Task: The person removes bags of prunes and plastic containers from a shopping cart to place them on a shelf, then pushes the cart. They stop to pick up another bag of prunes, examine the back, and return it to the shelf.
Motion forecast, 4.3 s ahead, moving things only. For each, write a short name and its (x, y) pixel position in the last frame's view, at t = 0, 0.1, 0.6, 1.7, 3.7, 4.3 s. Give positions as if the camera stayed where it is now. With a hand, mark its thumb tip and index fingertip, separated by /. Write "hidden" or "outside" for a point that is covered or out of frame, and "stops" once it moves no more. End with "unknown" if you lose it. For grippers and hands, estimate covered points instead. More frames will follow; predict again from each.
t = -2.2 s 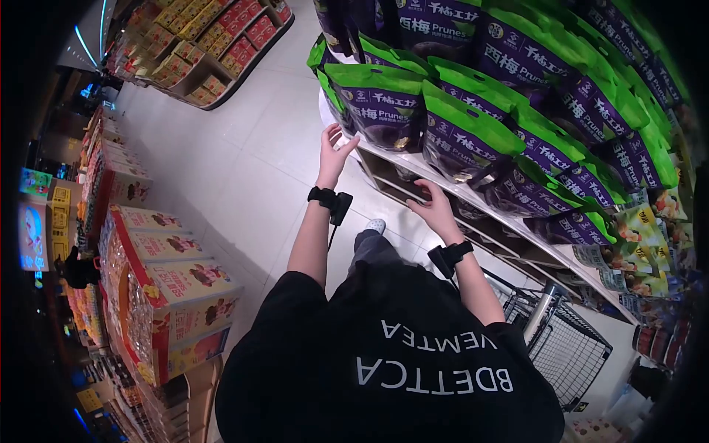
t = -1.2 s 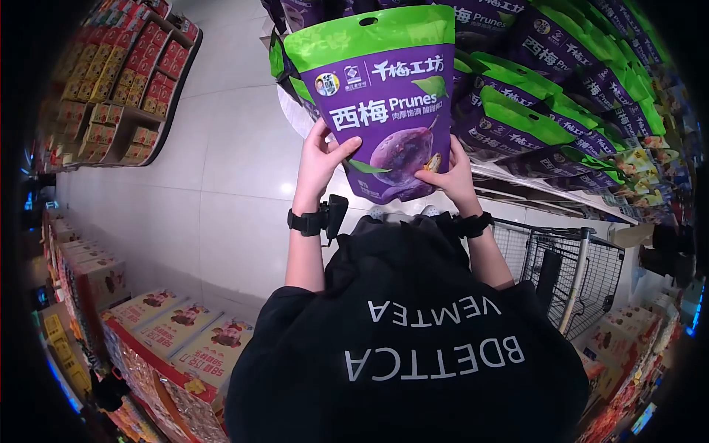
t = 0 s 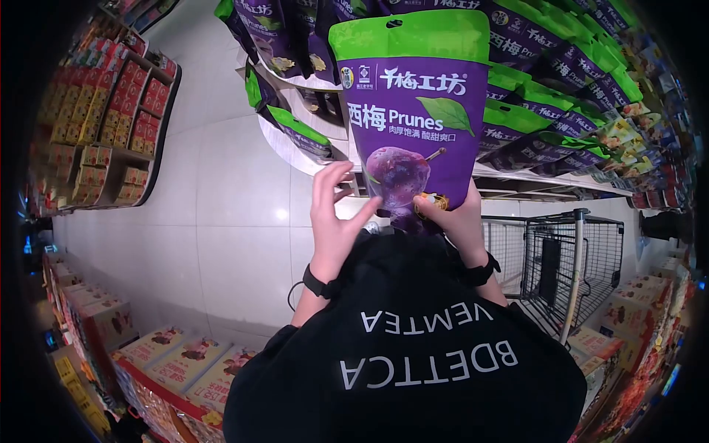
purple and green bag of prunes: (412, 120) (385, 114) (360, 160) (373, 157) (378, 146) (383, 143)
left hand: (378, 201)/(350, 164) (405, 231)/(358, 161) (303, 225)/(338, 193) unknown
right hand: (416, 204)/(436, 170) (398, 217)/(421, 164) (414, 213)/(449, 141) (417, 215)/(436, 165) (420, 199)/(437, 152) (425, 199)/(441, 153)

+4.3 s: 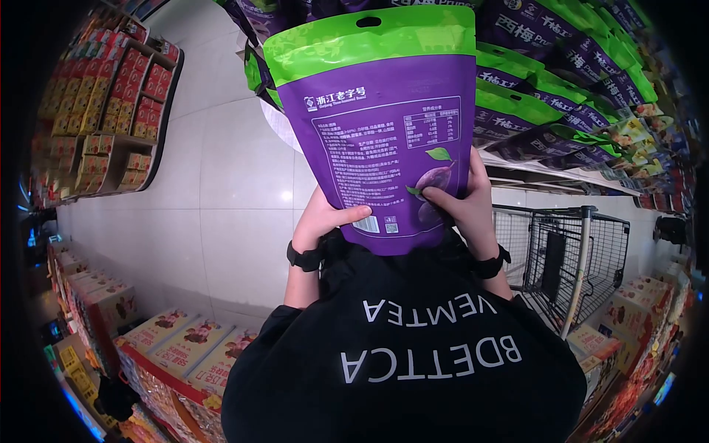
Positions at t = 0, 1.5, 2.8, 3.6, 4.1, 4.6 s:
purple and green bag of prunes: (382, 131) (401, 148) stops
left hand: (369, 212)/(364, 171) (387, 226)/(375, 171) unknown
right hand: (426, 191)/(445, 143) (441, 194)/(458, 153) (448, 207)/(447, 181) stops

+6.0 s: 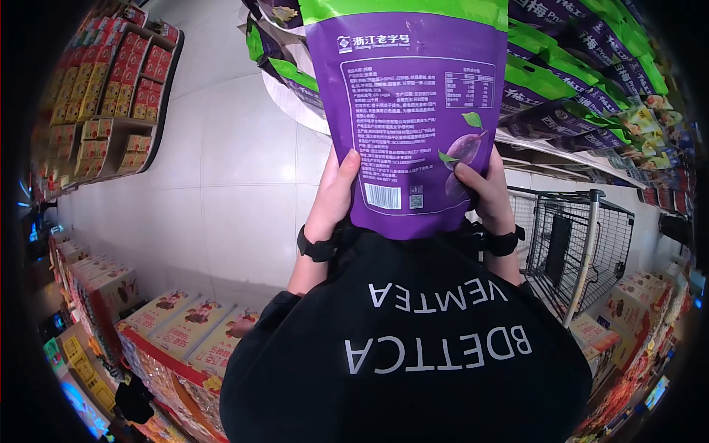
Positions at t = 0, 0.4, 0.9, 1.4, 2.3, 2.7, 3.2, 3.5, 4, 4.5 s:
purple and green bag of prunes: (407, 111) (407, 105) (403, 103) (421, 90) (377, 82) (399, 84) (406, 82) (408, 79) (403, 83) (403, 83)
left hand: (356, 150)/(359, 123) (344, 145)/(357, 124) (339, 148)/(357, 127) (355, 136)/(330, 108) (361, 124)/(354, 105) (375, 96)/(371, 83) (383, 91)/(364, 71) (375, 100)/(354, 82) (283, 107)/(278, 98) (287, 89)/(288, 73)
right hand: (459, 167)/(458, 140) (450, 168)/(454, 134) (448, 178)/(445, 143) (432, 158)/(444, 122) (408, 125)/(420, 87) (410, 106)/(426, 93) (407, 110)/(432, 94) (418, 111)/(443, 108) (351, 137)/(357, 126) (326, 97)/(329, 97)

